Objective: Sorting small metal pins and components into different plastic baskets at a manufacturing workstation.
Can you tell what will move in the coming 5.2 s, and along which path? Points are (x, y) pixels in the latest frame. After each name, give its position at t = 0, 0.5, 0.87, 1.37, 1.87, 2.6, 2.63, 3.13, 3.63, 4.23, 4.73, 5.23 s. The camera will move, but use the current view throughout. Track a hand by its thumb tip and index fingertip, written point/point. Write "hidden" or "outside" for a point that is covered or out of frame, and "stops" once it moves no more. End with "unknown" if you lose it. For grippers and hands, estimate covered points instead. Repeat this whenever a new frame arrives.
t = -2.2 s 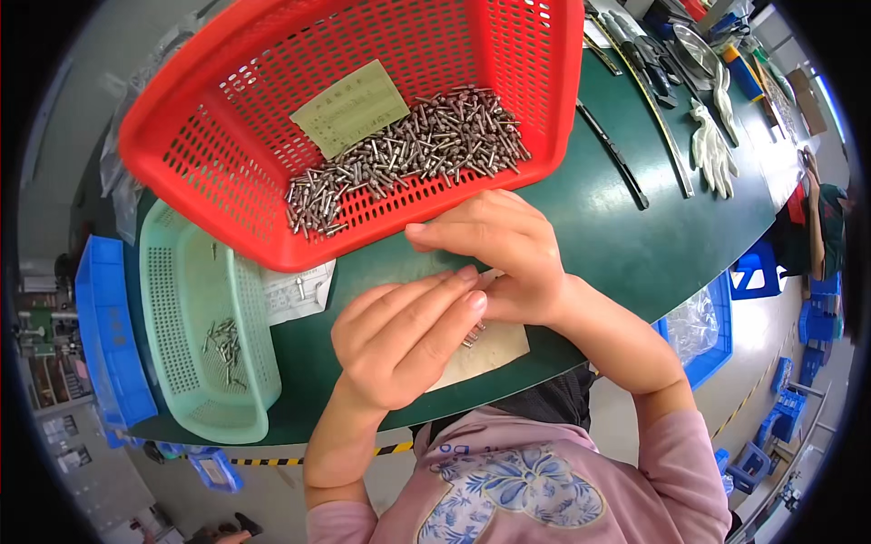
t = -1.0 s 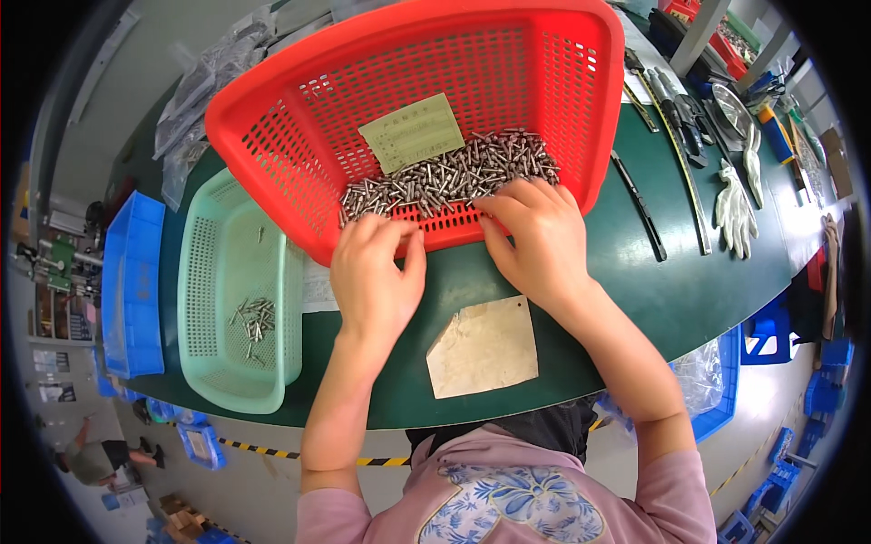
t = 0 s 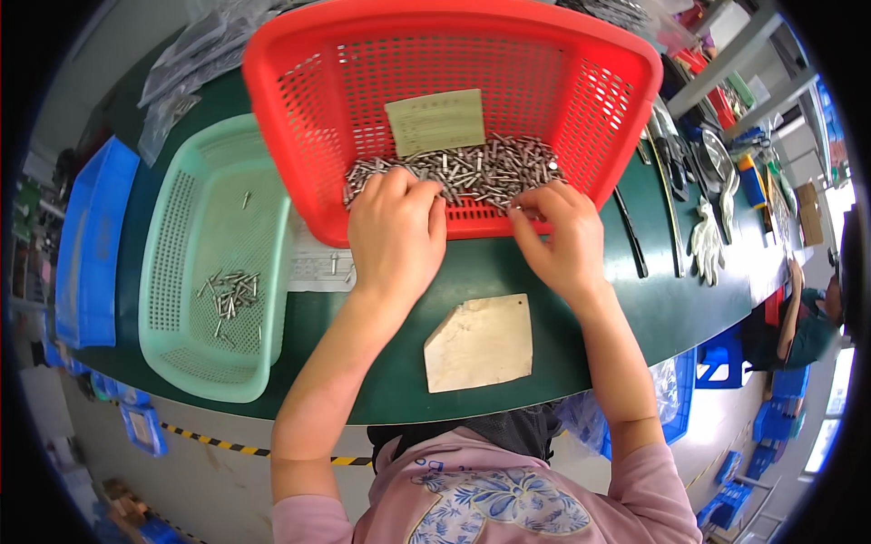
bunch of small steel pins: hidden (505, 209) (487, 225) (499, 213) (483, 223) (463, 293) (463, 293) (469, 293) (477, 295) (480, 296) (486, 293) (479, 329)
left hand: (436, 201)/(435, 190) (463, 189)/(460, 186) (481, 212)/(480, 206) (468, 183)/(454, 170) (471, 227)/(465, 215) (454, 279)/(455, 274) (454, 278)/(456, 273) (457, 283)/(464, 278) (466, 288)/(466, 284) (458, 284)/(468, 282) (446, 287)/(455, 281) (476, 324)/(502, 295)
right hand: (518, 213)/(523, 206) (512, 218)/(520, 211) (495, 237)/(495, 226) (502, 223)/(507, 213) (496, 236)/(498, 222) (465, 305)/(473, 275) (466, 304)/(473, 270) (469, 312)/(472, 270) (463, 312)/(465, 259) (464, 302)/(462, 256) (468, 312)/(472, 268) (458, 349)/(447, 315)

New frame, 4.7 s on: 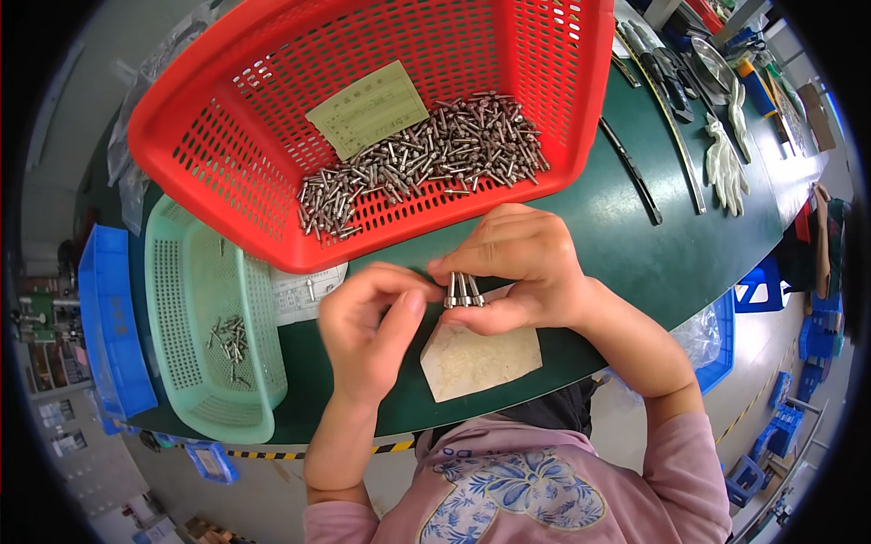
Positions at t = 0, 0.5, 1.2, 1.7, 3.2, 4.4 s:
bunch of small steel pins: (463, 291) (460, 334) (455, 336) (454, 334) (464, 310) (451, 316)
left hand: (419, 294)/(427, 284) (459, 326)/(474, 297) (445, 323)/(475, 299) (441, 324)/(473, 298) (389, 281)/(386, 258) (469, 330)/(479, 305)
right hand: (449, 315)/(438, 269) (443, 358)/(424, 325) (452, 361)/(416, 315) (451, 356)/(417, 315) (445, 326)/(433, 278) (458, 317)/(435, 275)

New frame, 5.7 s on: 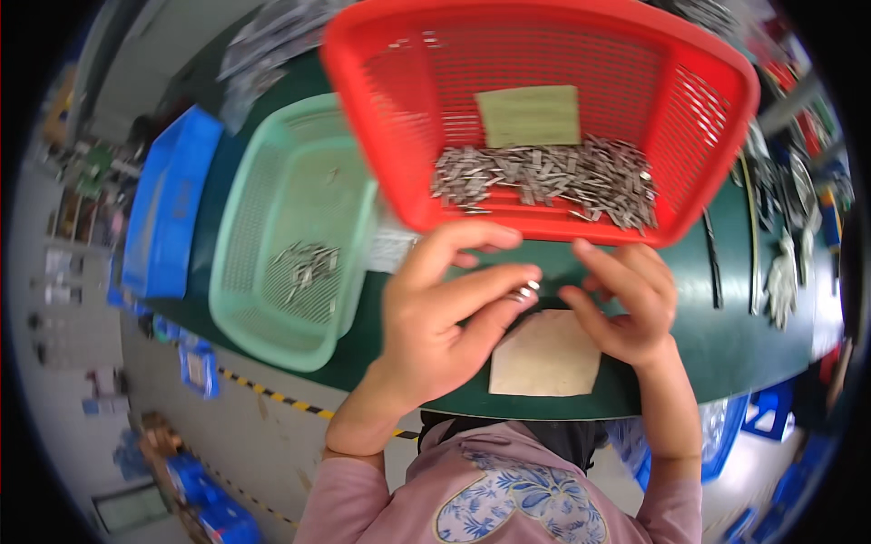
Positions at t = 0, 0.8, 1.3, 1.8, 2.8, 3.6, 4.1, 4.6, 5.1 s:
bunch of small steel pins: hidden hidden hidden hidden (559, 282) (545, 273) (533, 266) (544, 314) (548, 309)
left hand: (507, 297)/(515, 270) (513, 225)/(510, 220) (578, 178)/(557, 171) (572, 184)/(565, 168) (536, 263)/(569, 246) (545, 283)/(550, 278) (526, 271)/(537, 269) (530, 301)/(534, 309) (533, 292)/(545, 306)
right hand: (568, 293)/(570, 244) (552, 210)/(548, 193) (556, 144)/(569, 135) (582, 143)/(585, 129) (564, 253)/(558, 268) (560, 273)/(564, 269) (545, 294)/(554, 272) (538, 325)/(537, 283) (541, 311)/(549, 278)

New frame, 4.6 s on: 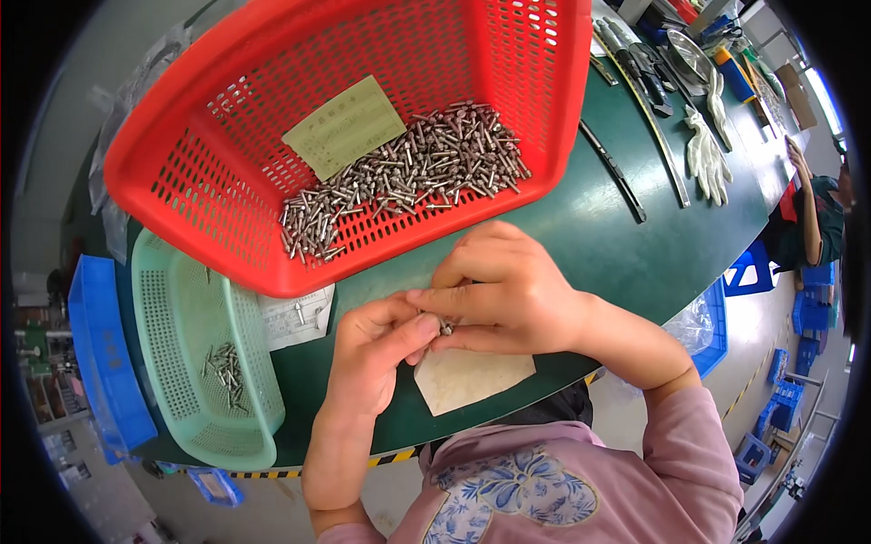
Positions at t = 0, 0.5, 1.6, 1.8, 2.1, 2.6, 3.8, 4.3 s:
bunch of small steel pins: (445, 326) (447, 320) (456, 346) (453, 354) (455, 354) (452, 349) (452, 346) (451, 339)
left hand: (425, 320)/(434, 325) (423, 311)/(444, 317) (439, 339)/(459, 314) (440, 345)/(457, 321) (437, 345)/(461, 324) (435, 341)/(459, 319) (451, 347)/(467, 323) (398, 322)/(384, 279)
right hand: (445, 339)/(420, 304) (442, 323)/(430, 293) (447, 371)/(421, 335) (452, 381)/(416, 337) (454, 377)/(415, 336) (452, 372)/(416, 332) (452, 385)/(423, 338) (448, 369)/(426, 323)

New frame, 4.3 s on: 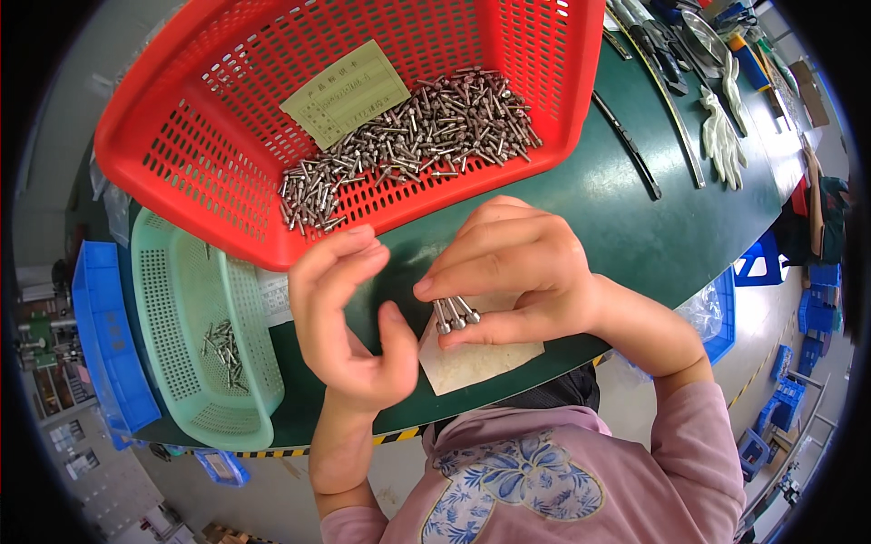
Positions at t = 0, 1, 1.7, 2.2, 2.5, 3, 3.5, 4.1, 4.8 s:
bunch of small steel pins: (456, 314) (459, 311) (452, 310) (451, 311) (464, 326) (475, 338) (479, 339) (483, 332) (220, 382)
left hand: (400, 295)/(384, 249) (428, 327)/(443, 290) (463, 327)/(475, 310) (465, 325)/(472, 296) (460, 316)/(468, 287) (456, 312)/(468, 292) (457, 318)/(469, 296) (464, 311)/(473, 292) (226, 386)/(217, 381)
right hand: (452, 346)/(429, 296) (445, 329)/(428, 283) (449, 316)/(424, 275) (452, 311)/(431, 272) (455, 290)/(436, 246) (447, 282)/(433, 247) (448, 287)/(431, 250) unknown

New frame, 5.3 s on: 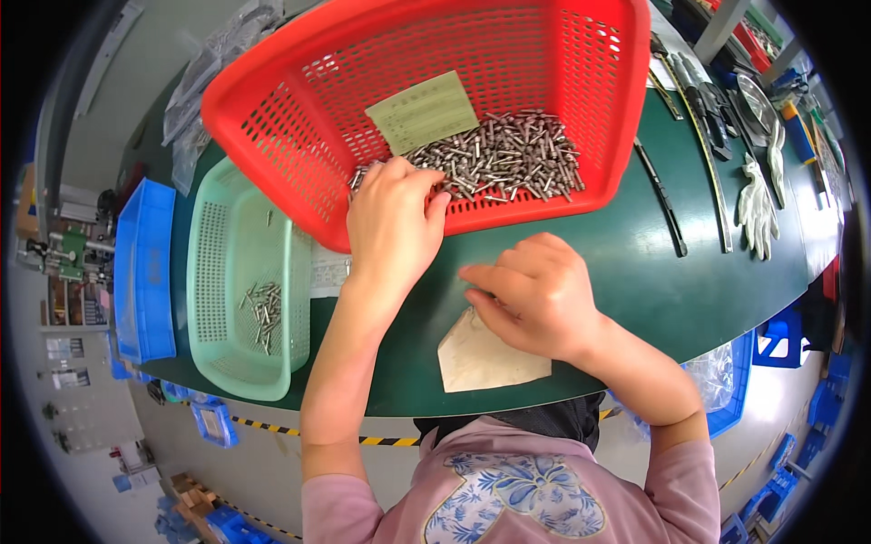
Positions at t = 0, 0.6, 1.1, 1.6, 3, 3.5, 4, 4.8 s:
bunch of small steel pins: hidden hidden (489, 201) (526, 190) (498, 205) (487, 219) (487, 244) (507, 283)
left hand: (438, 198)/(433, 184) (457, 179)/(454, 170) (473, 207)/(479, 192) (478, 172)/(487, 148) (465, 216)/(458, 188) (480, 231)/(487, 211) (475, 251)/(481, 234) (489, 275)/(505, 279)
right hand: (482, 295)/(476, 278) (479, 288)/(474, 274) (514, 229)/(515, 213) (534, 205)/(543, 206) (505, 226)/(510, 217) (491, 237)/(502, 225) (494, 264)/(500, 251) (499, 293)/(486, 249)

